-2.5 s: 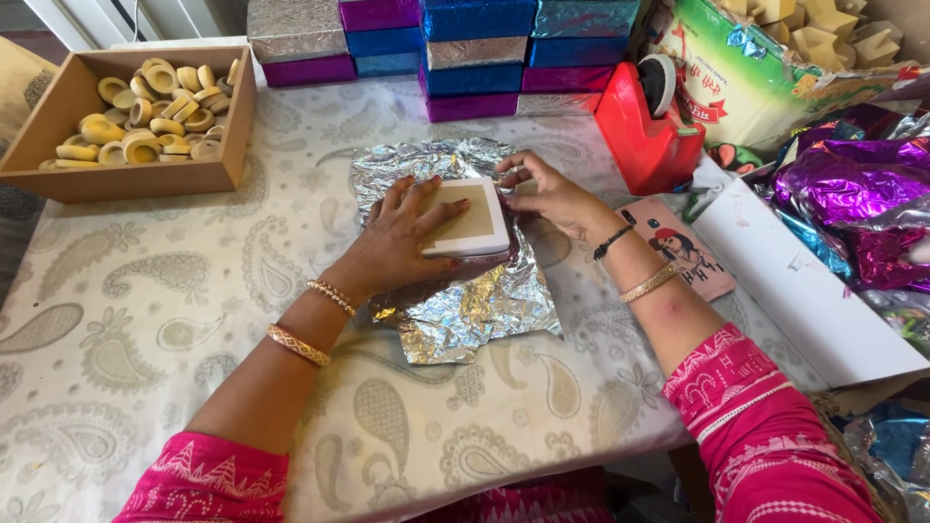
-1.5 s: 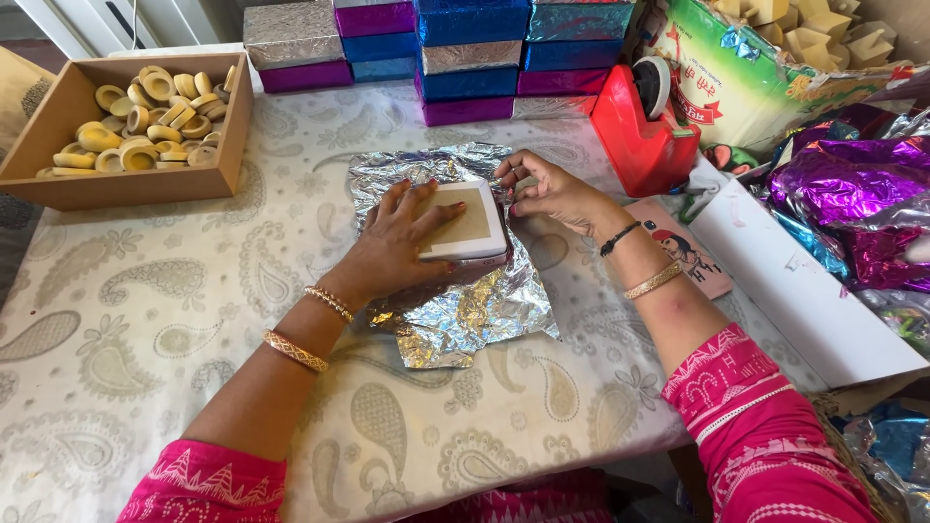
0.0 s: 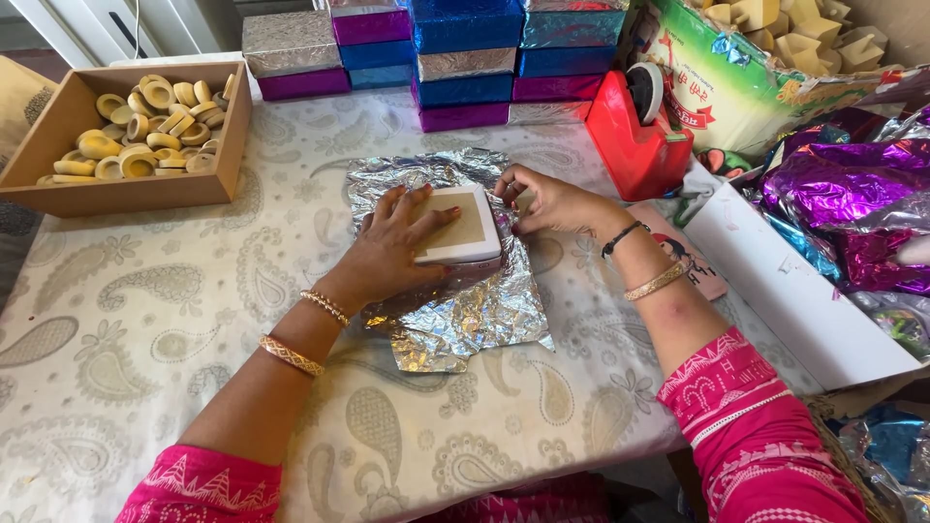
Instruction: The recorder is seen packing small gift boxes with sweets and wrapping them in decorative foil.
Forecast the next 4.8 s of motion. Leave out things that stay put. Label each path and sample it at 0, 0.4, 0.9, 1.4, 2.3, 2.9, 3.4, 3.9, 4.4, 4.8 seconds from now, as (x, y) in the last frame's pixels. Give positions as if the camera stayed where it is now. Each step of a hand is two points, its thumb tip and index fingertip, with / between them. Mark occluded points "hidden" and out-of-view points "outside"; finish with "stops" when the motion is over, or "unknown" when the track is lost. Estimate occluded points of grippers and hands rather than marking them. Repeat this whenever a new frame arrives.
blue and silver foil wrapping sheet: (458, 282) (458, 282) (455, 279) (436, 266) (442, 228) (444, 230) (446, 231) (436, 236) stops
left hand: (446, 276)/(457, 213) (445, 273)/(456, 211) (445, 272)/(451, 210) (447, 268)/(454, 207) (422, 214)/(401, 203) (419, 212)/(404, 204) (416, 209)/(410, 193) (414, 211)/(417, 201) (414, 209)/(407, 180) (390, 193)/(391, 173)
right hand: (514, 234)/(496, 193) (517, 236)/(498, 206) (497, 195)/(497, 179) (457, 356)/(458, 329) (486, 234)/(472, 189) (489, 199)/(490, 186) (515, 184)/(511, 167) (468, 231)/(465, 224) (469, 213)/(466, 197) (429, 277)/(416, 225)

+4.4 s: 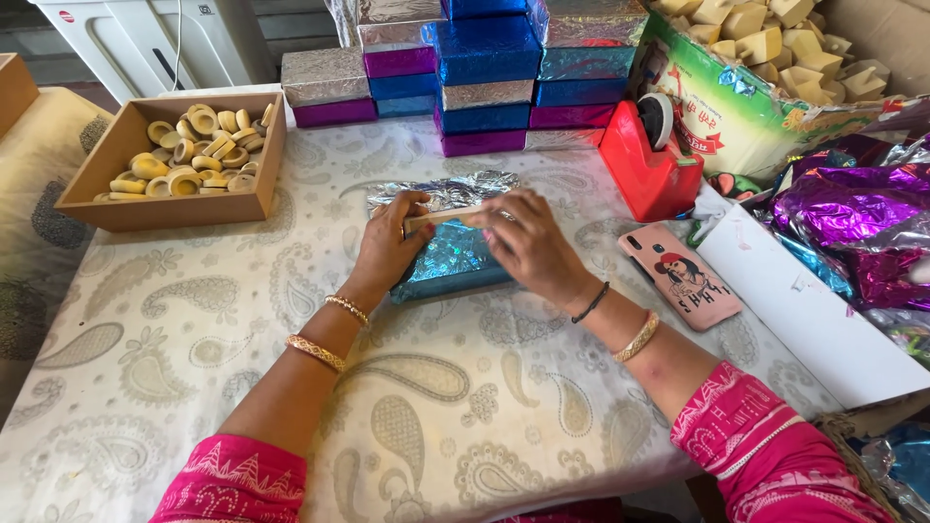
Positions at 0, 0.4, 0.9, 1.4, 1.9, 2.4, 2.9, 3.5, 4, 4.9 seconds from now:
left hand: (431, 226)/(426, 199) (408, 211)/(410, 193) (428, 200)/(409, 175) (434, 186)/(412, 185) (448, 210)/(441, 200) (439, 238)/(451, 226) (436, 246)/(454, 234) (432, 251)/(453, 243) (433, 253)/(448, 248) (390, 237)/(407, 233)
right hand: (485, 229)/(482, 214) (446, 290)/(435, 241) (444, 295)/(439, 245) (447, 293)/(442, 245) (447, 291)/(439, 244) (451, 281)/(441, 247) (495, 238)/(487, 219) (514, 238)/(506, 230) (527, 235)/(519, 227) (483, 262)/(470, 252)

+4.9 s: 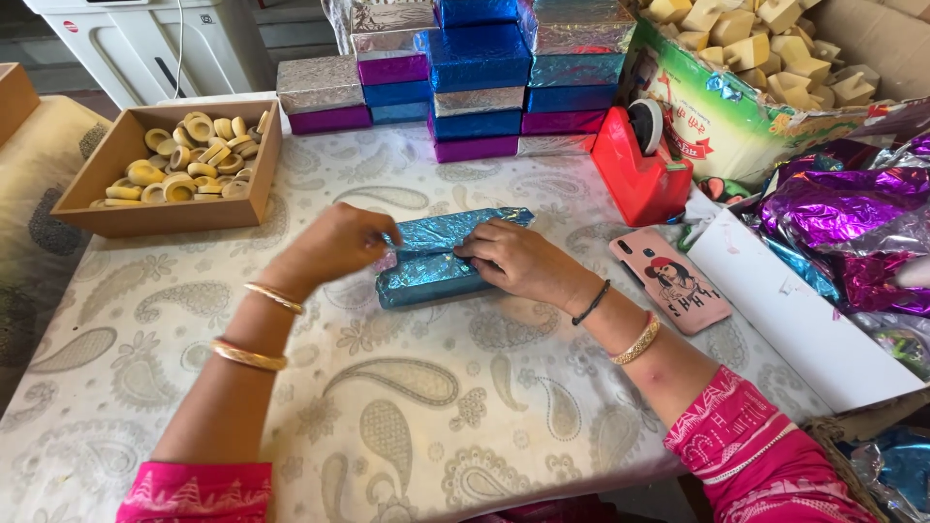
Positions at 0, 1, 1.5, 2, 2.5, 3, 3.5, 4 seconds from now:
blue and silver foil wrapping sheet: (443, 256) (435, 255) (447, 248) (454, 251) stops
left hand: (382, 242)/(399, 238) (356, 216)/(367, 211) (446, 295)/(450, 252) (444, 293)/(449, 253) (445, 292)/(450, 253) (447, 290)/(448, 256) (449, 289)/(448, 256) (448, 289)/(455, 248)
right hand: (473, 266)/(460, 256) (465, 292)/(460, 256) (465, 289)/(463, 256) (538, 194)/(542, 189) (529, 218)/(520, 202) (531, 264)/(521, 263) (541, 274)/(534, 267) (544, 251)/(546, 249)

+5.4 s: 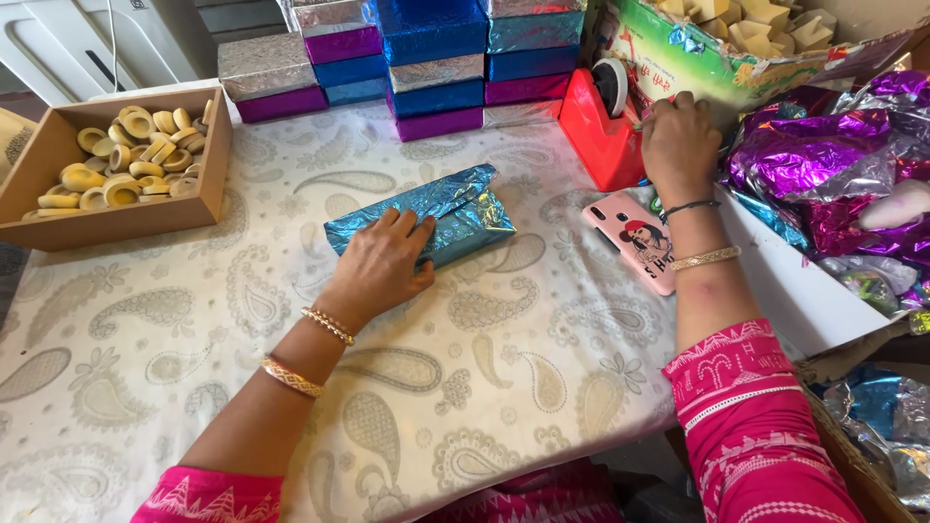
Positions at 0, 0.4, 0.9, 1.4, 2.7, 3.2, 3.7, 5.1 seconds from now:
blue and silver foil wrapping sheet: (433, 221) (428, 215) (429, 212) (427, 212) (424, 214) (420, 215) (420, 216) (408, 217)
left hand: (423, 263)/(428, 222) (429, 260)/(427, 216) (428, 258)/(428, 214) (429, 259)/(429, 214) (423, 262)/(425, 219) (423, 264)/(425, 220) (424, 264)/(424, 220) (423, 265)/(420, 239)
right hand: (648, 117)/(655, 116) (650, 119)/(653, 114) (649, 115)/(653, 111) (650, 109)/(658, 113) (659, 123)/(676, 88) (649, 137)/(654, 107) (652, 138)/(657, 115) (440, 201)/(439, 184)

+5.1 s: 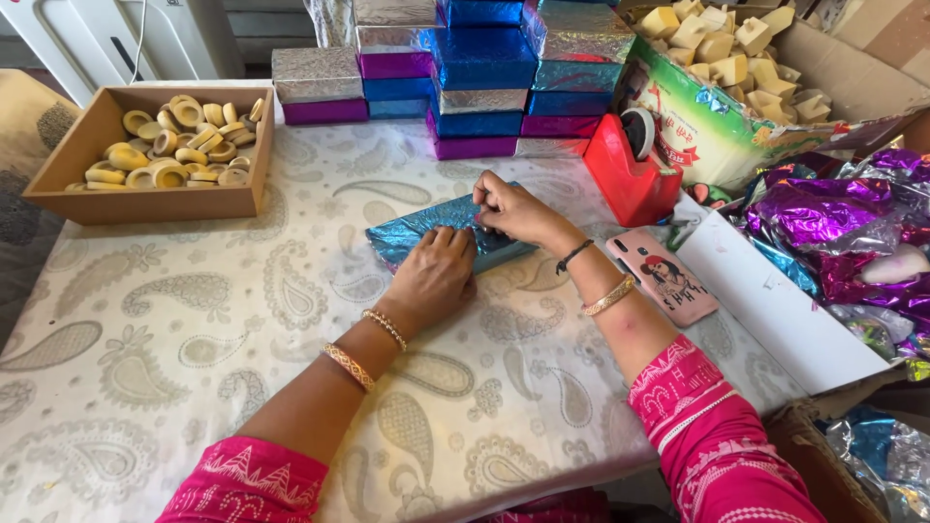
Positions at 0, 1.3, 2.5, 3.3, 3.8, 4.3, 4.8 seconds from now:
blue and silver foil wrapping sheet: (450, 228) (458, 232) (461, 203) (480, 213) stops
left hand: (463, 273)/(462, 249) (428, 229)/(404, 198) (462, 202)/(422, 153) (467, 177)/(454, 144) (469, 177)/(460, 145) (469, 175)/(459, 145) (471, 171)/(460, 152)
right hand: (478, 216)/(480, 201) (506, 271)/(515, 268) (487, 176)/(489, 146) (511, 155)/(517, 152) (517, 155)/(542, 128) (509, 178)/(540, 145) (496, 181)/(515, 153)

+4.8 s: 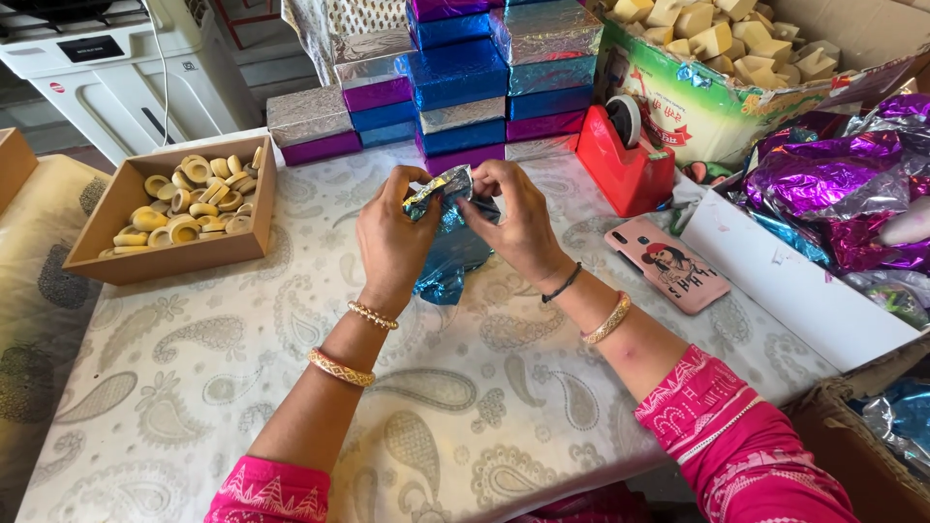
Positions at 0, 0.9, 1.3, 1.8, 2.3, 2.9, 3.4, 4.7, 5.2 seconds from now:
left hand: (439, 195)/(424, 179) (446, 183)/(449, 163) (459, 168)/(463, 168) (458, 178)/(463, 165) (433, 222)/(402, 158) (436, 203)/(424, 193) (437, 195)/(418, 188) (413, 214)/(381, 200) (413, 214)/(406, 211)
right hand: (465, 201)/(475, 172) (462, 214)/(476, 200) (454, 220)/(476, 201) (454, 220)/(477, 198) (457, 217)/(474, 200) (477, 210)/(480, 190) (469, 227)/(453, 212) (435, 239)/(419, 199) (440, 241)/(422, 198)

